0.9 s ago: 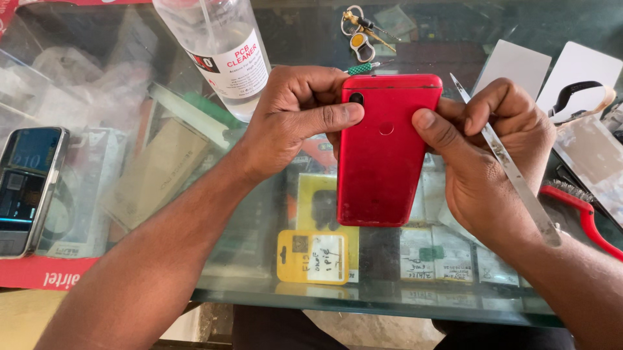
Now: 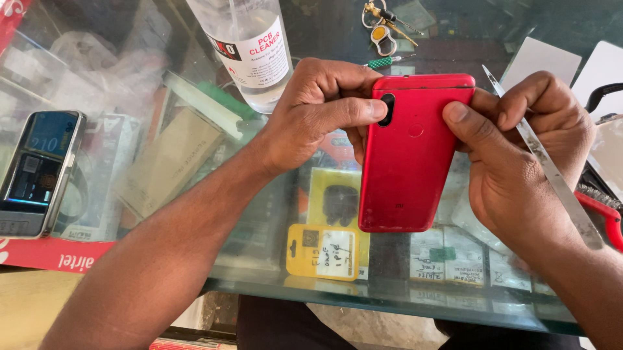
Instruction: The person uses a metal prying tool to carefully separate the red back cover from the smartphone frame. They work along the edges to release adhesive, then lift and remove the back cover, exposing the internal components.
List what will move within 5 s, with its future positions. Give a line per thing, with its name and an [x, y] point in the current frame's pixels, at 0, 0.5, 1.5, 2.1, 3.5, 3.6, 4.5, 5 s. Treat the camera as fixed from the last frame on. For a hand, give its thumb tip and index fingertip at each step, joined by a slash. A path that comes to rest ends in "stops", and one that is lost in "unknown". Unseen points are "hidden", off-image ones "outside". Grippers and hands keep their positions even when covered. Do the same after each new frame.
red phone back cover: [411, 158] [406, 161] [401, 164] [407, 170] [424, 175] [421, 175] [411, 152] [421, 132]
red smartphone frame: [423, 83] [419, 84] [413, 88] [410, 95] [409, 101] [407, 101] [383, 104] [389, 174]
metal tweezers prying tool: [543, 160] [537, 166] [527, 171] [530, 165] [534, 154] [525, 150] [443, 168] [449, 162]
left hand: [377, 107]/[392, 112] [383, 95]/[377, 121] [374, 95]/[362, 124] [365, 90]/[353, 135] [378, 115]/[382, 124] [377, 110]/[385, 115] [353, 119]/[344, 133] [331, 154]/[316, 157]
right hand: [461, 109]/[502, 119] [456, 114]/[492, 127] [448, 121]/[483, 134] [444, 117]/[488, 127] [449, 115]/[483, 121] [436, 111]/[468, 114] [387, 185]/[438, 132] [408, 172]/[449, 79]

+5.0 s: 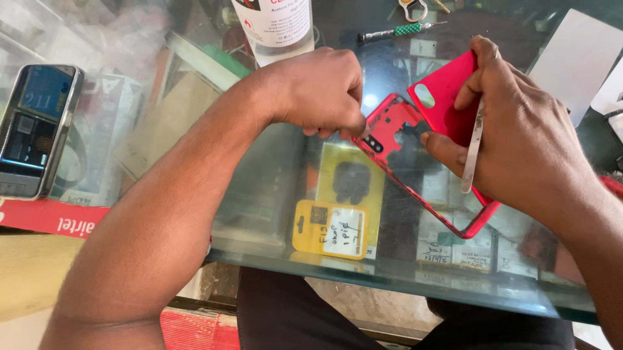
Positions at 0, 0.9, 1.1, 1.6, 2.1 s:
red phone back cover: [453, 105] [439, 109] stops
red smartphone frame: [409, 151] [407, 170] [405, 168] [406, 165] [402, 140]
metal tweezers prying tool: [475, 141] [501, 151] [479, 159] [467, 165] [459, 206]
left hand: [349, 127]/[332, 129] [345, 156]/[386, 109] [346, 160]/[387, 110] [345, 161]/[387, 108] [351, 161]/[386, 107]
right hand: [429, 150]/[485, 49] [417, 145]/[410, 133] [406, 158]/[403, 148] [399, 160]/[399, 146] [389, 166]/[395, 158]

